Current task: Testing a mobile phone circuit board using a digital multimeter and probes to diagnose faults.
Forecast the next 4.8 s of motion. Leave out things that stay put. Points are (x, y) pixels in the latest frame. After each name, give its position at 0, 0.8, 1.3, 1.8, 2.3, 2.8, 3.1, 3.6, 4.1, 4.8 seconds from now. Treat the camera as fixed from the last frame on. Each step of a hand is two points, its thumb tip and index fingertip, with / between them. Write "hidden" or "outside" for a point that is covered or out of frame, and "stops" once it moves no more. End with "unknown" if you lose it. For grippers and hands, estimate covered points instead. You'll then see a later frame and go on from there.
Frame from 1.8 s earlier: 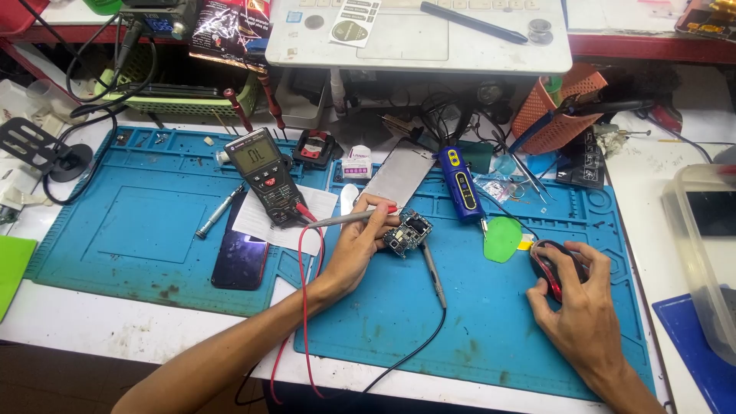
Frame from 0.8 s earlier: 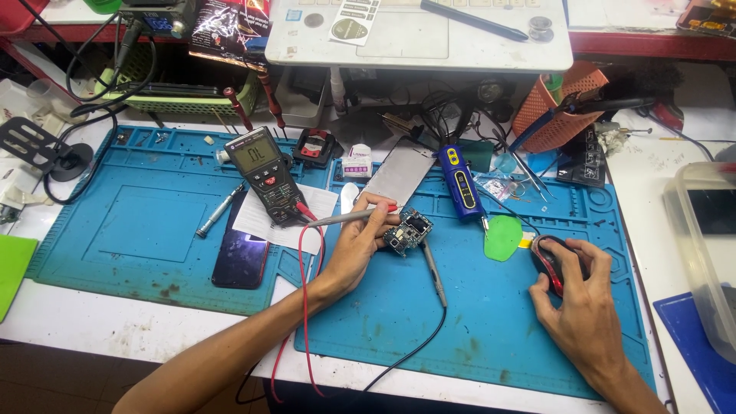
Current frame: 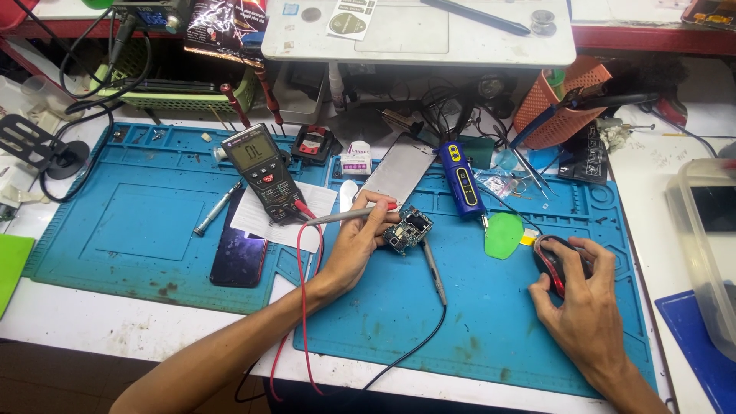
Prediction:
phone circuit board: (408, 230) (408, 230) (409, 231) (410, 230) (417, 234) (419, 231) (421, 231) (418, 227) (416, 220) (424, 232)
grey multimeter probe with red lead: (354, 214) (354, 215) (355, 216) (353, 218) (361, 223) (362, 222) (361, 224) (360, 220) (358, 224) (360, 243)
grey multimeter probe with black lead: (434, 271) (434, 271) (434, 271) (434, 271) (434, 271) (434, 271) (434, 271) (434, 271) (447, 257) (492, 240)
left hand: (384, 205)/(391, 209) (384, 206)/(391, 209) (388, 209)/(395, 209) (386, 205)/(396, 207) (396, 214)/(407, 215) (395, 212)/(410, 214) (397, 214)/(409, 215) (393, 211)/(403, 210) (392, 209)/(402, 207) (400, 225)/(411, 217)
right hand: (541, 280)/(547, 244) (536, 276)/(551, 243) (527, 278)/(535, 258) (435, 268)/(435, 244) (434, 237)/(435, 222) (437, 238)/(442, 233) (440, 231)/(443, 227) (440, 236)/(452, 229) (440, 267)/(436, 252) (466, 228)/(468, 237)

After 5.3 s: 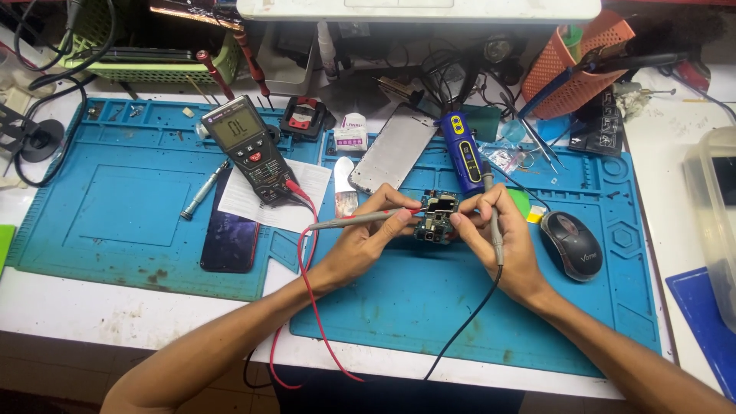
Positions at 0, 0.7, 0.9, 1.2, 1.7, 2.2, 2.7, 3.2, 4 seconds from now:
grey multimeter probe with red lead: (361, 219) (362, 212) (362, 211) (358, 199) (360, 203) stops
grey multimeter probe with black lead: (495, 224) (491, 225) (492, 223) (507, 219) (519, 223) (516, 231) stops
left hand: (408, 213)/(417, 207) (401, 207)/(413, 202) (400, 207)/(412, 202) (387, 193)/(399, 194) (393, 196)/(403, 194) (395, 201)/(408, 199) stops
right hand: (454, 216)/(480, 220) (454, 217)/(472, 221) (455, 213)/(473, 220) (500, 200)/(494, 176) (482, 210)/(468, 204) (467, 222)/(469, 215) stops

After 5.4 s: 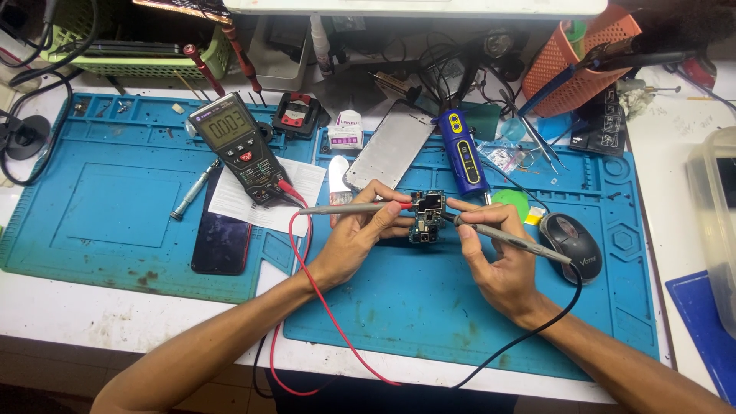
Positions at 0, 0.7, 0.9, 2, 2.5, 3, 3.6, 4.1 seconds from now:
grey multimeter probe with black lead: (511, 239) (509, 240) (508, 241) (520, 240) (508, 235) (500, 244) (498, 243) (492, 239)
right hand: (463, 226)/(464, 219) (461, 228)/(464, 220) (461, 227)/(462, 220) (479, 216)/(476, 208) (482, 208)/(466, 196) (457, 224)/(468, 211) (459, 224)/(469, 210) (467, 216)/(469, 205)

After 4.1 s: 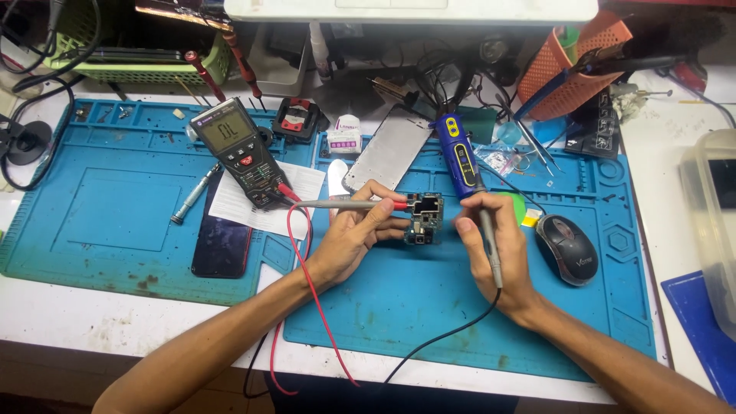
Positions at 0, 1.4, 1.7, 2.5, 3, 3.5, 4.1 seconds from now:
phone circuit board: (423, 219) (411, 203) stops
grey multimeter probe with black lead: (490, 241) (444, 257) stops
black and red computer mouse: (567, 250) (557, 249) (551, 255) stops
left hand: (388, 201)/(401, 201) (377, 192)/(382, 195) stops
right hand: (465, 219)/(466, 208) (531, 259)/(537, 228) (527, 260)/(533, 232) stops

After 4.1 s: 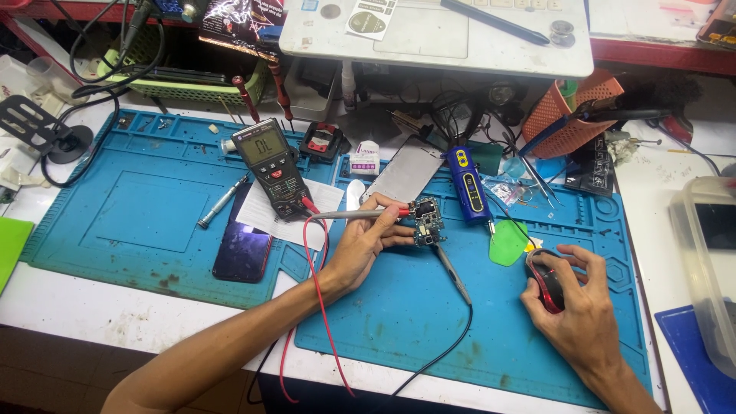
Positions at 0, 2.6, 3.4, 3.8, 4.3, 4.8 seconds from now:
phone circuit board: (427, 222) (431, 227) (428, 222) (433, 233) stops
left hand: (396, 211)/(401, 213) (404, 214)/(410, 218) (397, 206)/(407, 208) (407, 215)/(416, 217) (410, 219)/(421, 221) (405, 215)/(416, 216)
right hand: (528, 287)/(537, 260) outside (443, 238)/(452, 204) (448, 237)/(447, 204) (448, 236)/(442, 218) (445, 246)/(441, 236)

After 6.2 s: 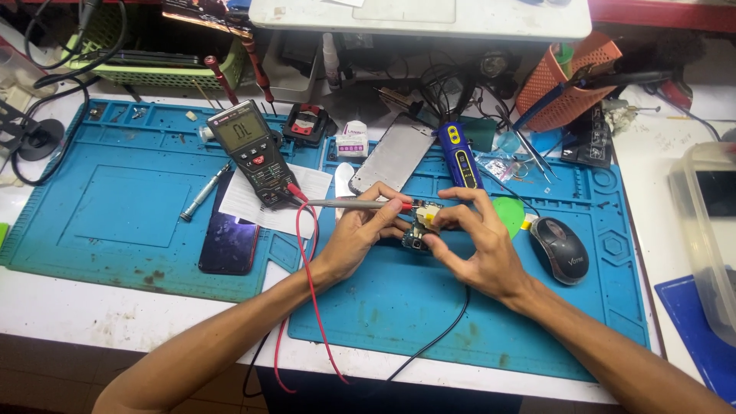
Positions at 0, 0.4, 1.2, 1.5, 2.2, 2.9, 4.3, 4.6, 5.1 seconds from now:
phone circuit board: (422, 225) (422, 222) (422, 222) (423, 221) (425, 223) (438, 234) (439, 224) (427, 222) (417, 226)
grey multimeter probe with red lead: (360, 204) (358, 203) (357, 203) (358, 203) (360, 204) (348, 198) (349, 203) (361, 218) (369, 228)
left hand: (396, 202)/(409, 201) (396, 199)/(409, 198) (394, 199)/(406, 198) (395, 199)/(407, 199) (395, 200)/(408, 200) (378, 185)/(394, 186) (389, 190)/(398, 187) (401, 198)/(417, 201) (415, 222)/(416, 226)
right hand: (427, 238)/(437, 224) (432, 232)/(433, 222) (453, 221)/(448, 205) (457, 212)/(449, 186) (446, 221)/(437, 196) (451, 247)/(450, 246) (445, 233)/(448, 232) (438, 225)/(447, 206) (440, 236)/(446, 194)

